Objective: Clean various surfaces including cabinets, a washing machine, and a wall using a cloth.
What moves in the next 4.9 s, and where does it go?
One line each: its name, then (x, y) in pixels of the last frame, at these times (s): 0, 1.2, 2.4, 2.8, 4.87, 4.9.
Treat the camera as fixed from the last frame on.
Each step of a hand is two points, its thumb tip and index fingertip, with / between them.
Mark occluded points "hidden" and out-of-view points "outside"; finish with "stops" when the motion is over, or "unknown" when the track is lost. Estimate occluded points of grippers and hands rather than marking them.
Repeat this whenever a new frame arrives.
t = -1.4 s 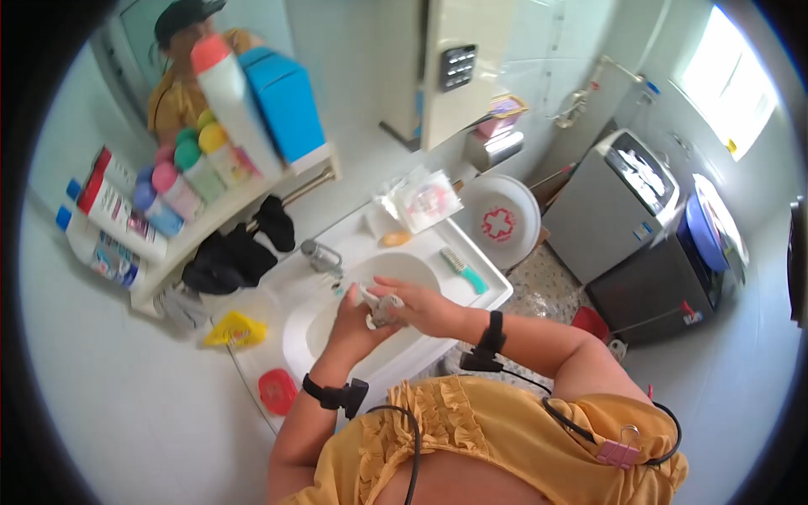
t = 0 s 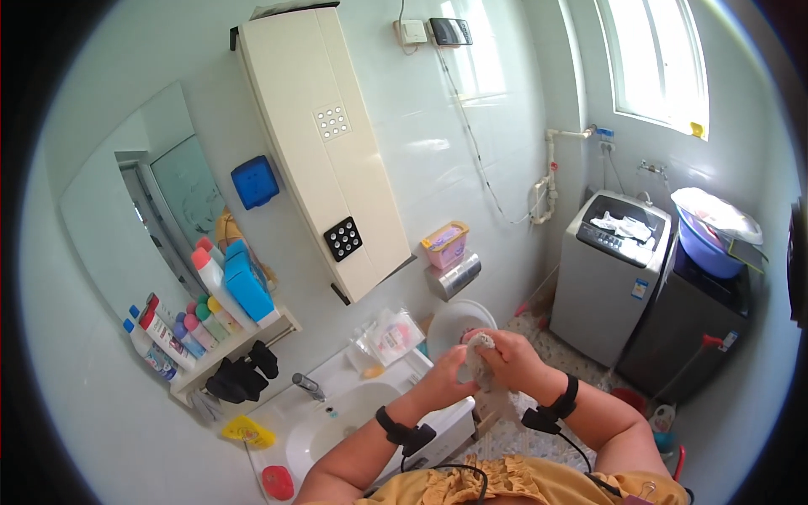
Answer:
grey cleaning towel: (480, 360) (453, 362) (454, 303) (446, 302) (408, 243) (411, 244)
left hand: (477, 381)/(477, 348) (437, 340)/(448, 328) (347, 255)/(367, 259) (378, 260)/(387, 269) (378, 220)/(383, 221) (384, 224)/(388, 226)
right hand: (479, 349)/(470, 339) (470, 309)/(461, 301) (440, 305)/(434, 298) (440, 286)/(432, 292) (397, 232)/(392, 230) (402, 232)/(394, 232)

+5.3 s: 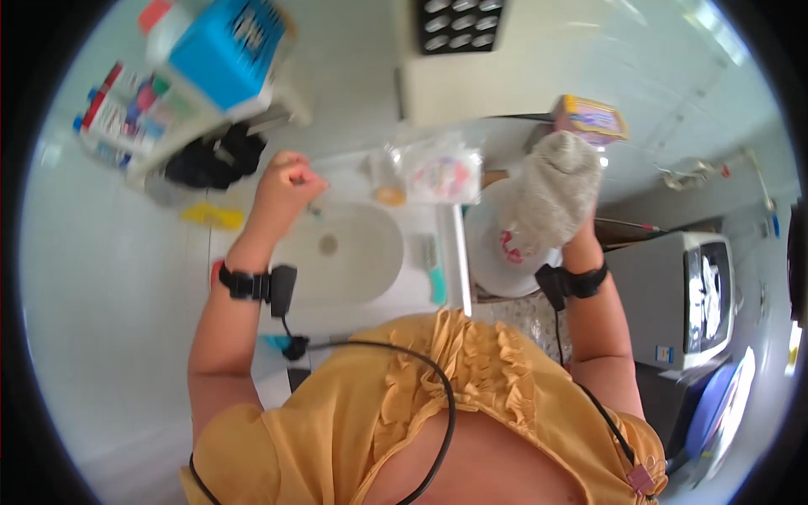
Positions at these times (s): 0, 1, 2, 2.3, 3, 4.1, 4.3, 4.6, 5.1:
grey cleaning towel: (555, 189) (547, 209) (594, 293) (581, 289) (563, 281) (575, 224) (567, 207) (488, 168) (529, 160)
left hand: (323, 185)/(313, 184) (298, 231)/(302, 218) (331, 260)/(333, 259) (333, 261)/(333, 258) (341, 263)/(341, 262) (311, 248)/(317, 214) (351, 246)/(359, 200) (518, 257)/(529, 161) (414, 156)/(420, 106)
right hand: (547, 168)/(542, 151) (550, 192)/(550, 163) (586, 285)/(613, 258) (582, 276)/(604, 252) (573, 266)/(586, 246) (577, 201)/(570, 180) (561, 179)/(557, 159) (478, 183)/(479, 133) (496, 167)/(490, 139)

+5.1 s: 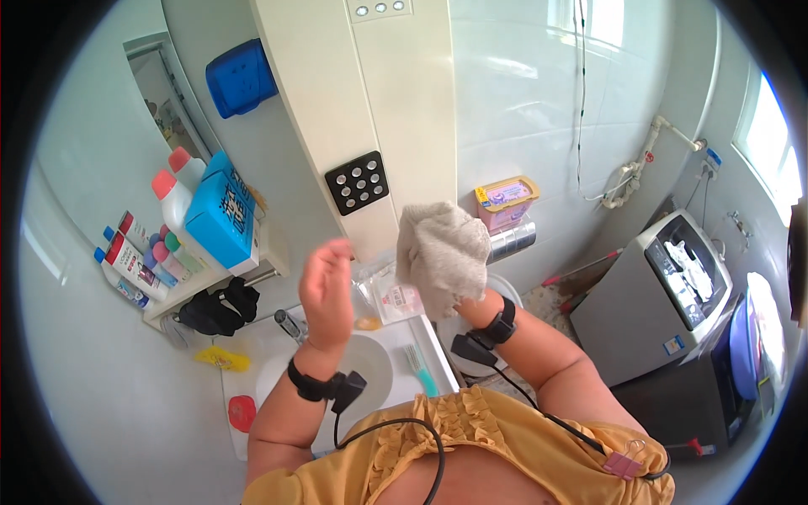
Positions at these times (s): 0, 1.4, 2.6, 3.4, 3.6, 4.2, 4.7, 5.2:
grey cleaning towel: (442, 255) (377, 211) (398, 223) (351, 65) (376, 34) (407, 67) (334, 186) (408, 266)
left hand: (363, 279)/(359, 243) (356, 230)/(333, 187) (357, 236)/(327, 189) (358, 243)/(325, 196) (357, 244)/(326, 194) (359, 244)/(323, 199) (364, 234)/(333, 192) (368, 270)/(354, 227)
right hand: (420, 269)/(412, 251) (381, 222)/(367, 196) (398, 235)/(379, 215) (337, 78)/(322, 45) (361, 21)/outside (384, 55)/(398, 27) (350, 212)/(332, 195) (400, 283)/(391, 254)

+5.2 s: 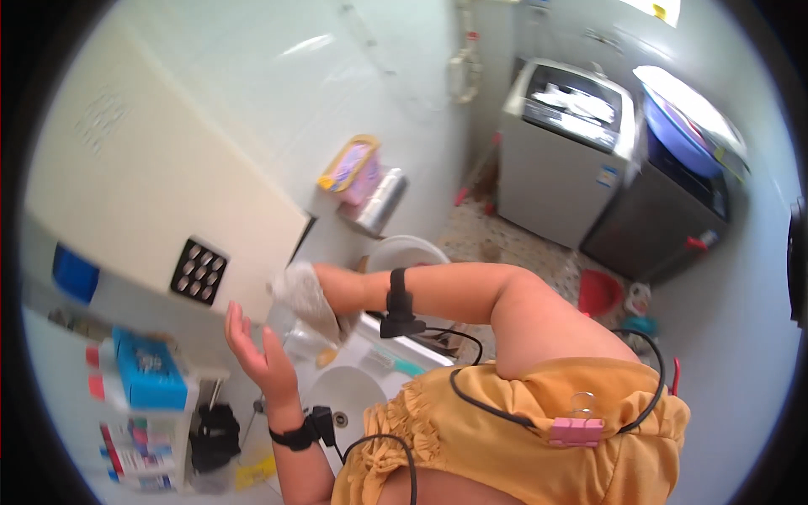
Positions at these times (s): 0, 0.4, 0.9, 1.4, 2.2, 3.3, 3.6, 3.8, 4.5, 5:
grey cleaning towel: (303, 297) (398, 295) (526, 201) (575, 207) (577, 168) (621, 127) (621, 114) (608, 98) (540, 71) (554, 74)
thin white cloth: (574, 102) (574, 102) (574, 102) (574, 102) (574, 102) (574, 109) (575, 101) (551, 97) stops
left hand: (268, 331)/(229, 307) (376, 267)/(371, 246) (508, 191)/(511, 184) (561, 225)/(561, 225) (587, 179)/(597, 180) (583, 126)/(583, 123) (563, 107)/(571, 105) (535, 100)/(544, 97) (541, 110)/(548, 104) (539, 111)/(545, 104)
right hand: (307, 316)/(283, 298) (386, 312)/(375, 285) (528, 191)/(520, 162) (561, 202)/(556, 197) (567, 170)/(565, 168) (621, 126)/(622, 123) (618, 111)/(624, 112) (593, 93)/(598, 94) (537, 68)/(535, 66) (554, 70)/(558, 75)

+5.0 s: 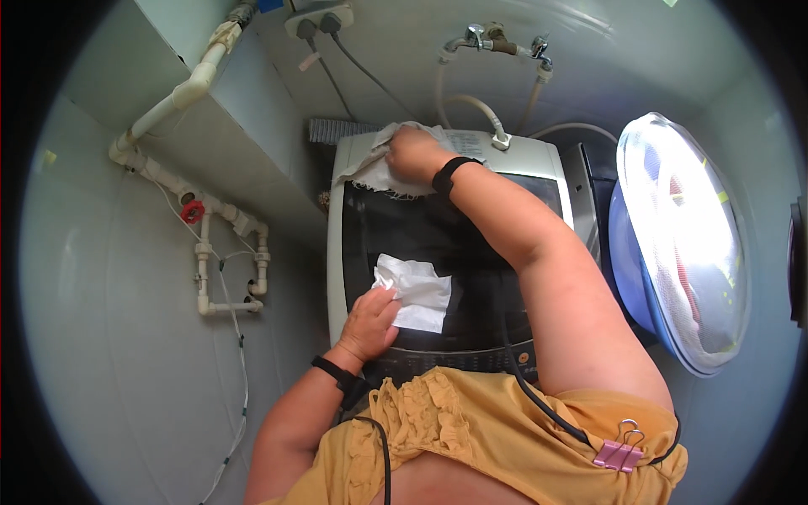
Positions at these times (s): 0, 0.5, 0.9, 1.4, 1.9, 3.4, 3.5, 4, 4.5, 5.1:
grey cleaning towel: (391, 162) (398, 164) (504, 225) (520, 208) (440, 171) (317, 220) (324, 226) (288, 93) (338, 156) (252, 95)
thin white cloth: (413, 293) (409, 289) (410, 288) (419, 280) (454, 278) (437, 292) stops
left hand: (392, 323)/(399, 302) (390, 321)/(397, 299) (392, 320)/(397, 299) (405, 308)/(407, 294) (442, 296)/(448, 281) (312, 203)/(340, 189) (307, 212)/(322, 197) (287, 122)/(287, 101) (328, 159)/(333, 146) (372, 228)/(354, 189)
right hand: (390, 155)/(400, 153) (388, 159)/(397, 154) (492, 225)/(494, 200) (518, 199)/(525, 198) (431, 120)/(427, 125) (332, 224)/(324, 204) (352, 216)/(344, 191) (380, 206)/(370, 178) (358, 179)/(355, 148) (254, 93)/(264, 51)

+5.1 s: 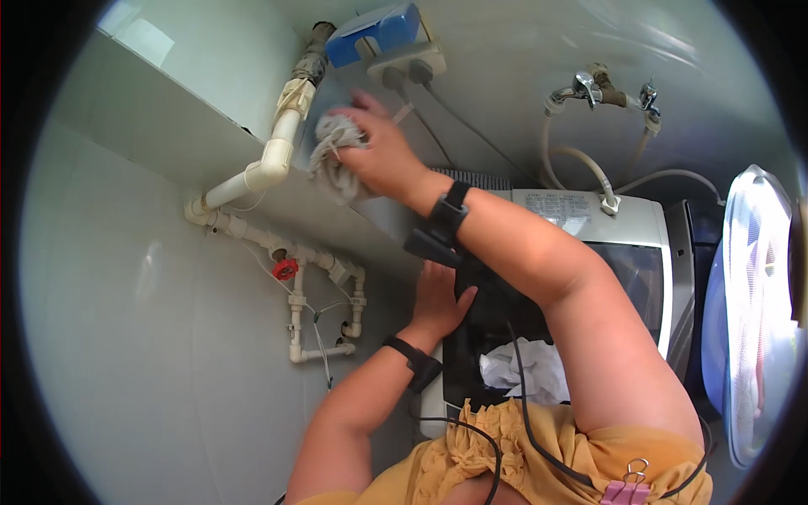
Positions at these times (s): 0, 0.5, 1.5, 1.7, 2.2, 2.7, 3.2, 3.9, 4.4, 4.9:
grey cleaning towel: (336, 157) (414, 176) (346, 104) (353, 115) (421, 185) (407, 167) (388, 167) (448, 153) (449, 148) (409, 155)
right hand: (338, 155)/(342, 105) (386, 167)/(390, 154) (349, 103)/(332, 90) (358, 110)/(343, 95) (425, 180)/(416, 168) (415, 171)/(413, 159) (394, 150)/(397, 140) (457, 155)/(442, 150) (461, 148)/(430, 144) (409, 156)/(403, 154)

